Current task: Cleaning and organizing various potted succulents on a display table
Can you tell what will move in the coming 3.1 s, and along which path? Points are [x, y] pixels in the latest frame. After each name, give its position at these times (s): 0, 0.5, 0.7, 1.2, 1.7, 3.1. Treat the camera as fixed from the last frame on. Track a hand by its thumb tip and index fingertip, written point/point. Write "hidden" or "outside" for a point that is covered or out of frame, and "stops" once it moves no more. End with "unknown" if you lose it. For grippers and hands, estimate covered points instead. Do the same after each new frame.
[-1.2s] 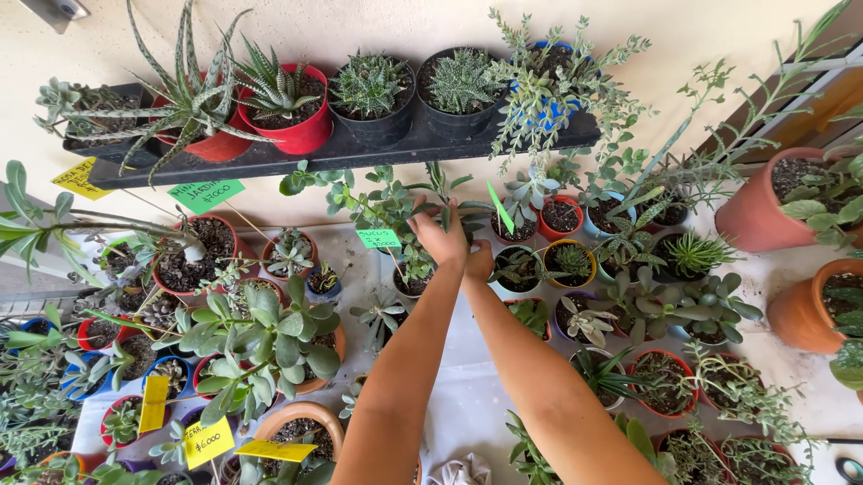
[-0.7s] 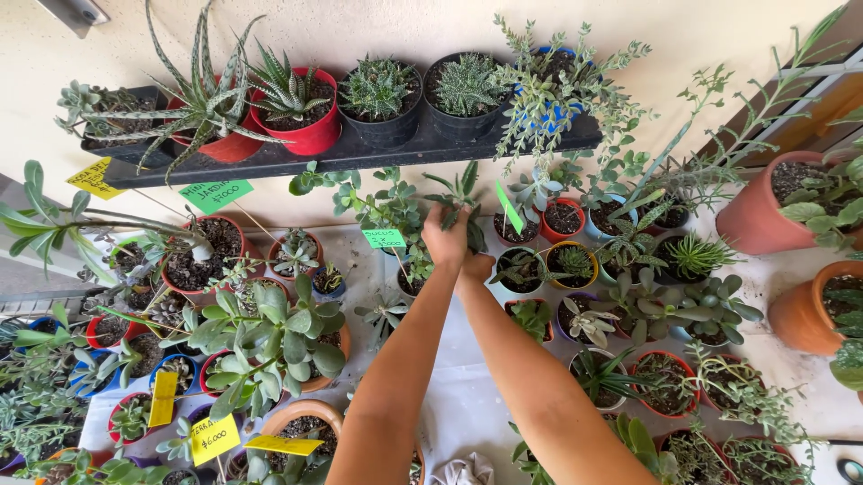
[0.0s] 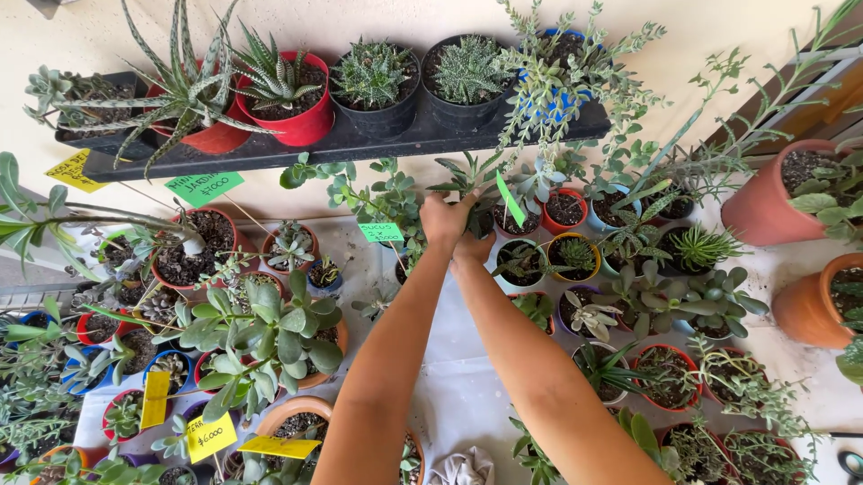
narrow-leaved succulent in small dark pot: [472, 199] [474, 204] [474, 204] [476, 205] [483, 216] [483, 216]
green price tag on wooden stick: [511, 199] [511, 199] [511, 199] [511, 199] [519, 191] [724, 477]
left hand: [481, 194]/[453, 195] [443, 216]/[420, 210] [426, 247]/[406, 231] [388, 354]/[372, 318] outside outside
right hand: [458, 228]/[472, 226] [467, 230]/[477, 226] [467, 229]/[473, 228] [472, 233]/[475, 238] [502, 224]/[506, 229] outside

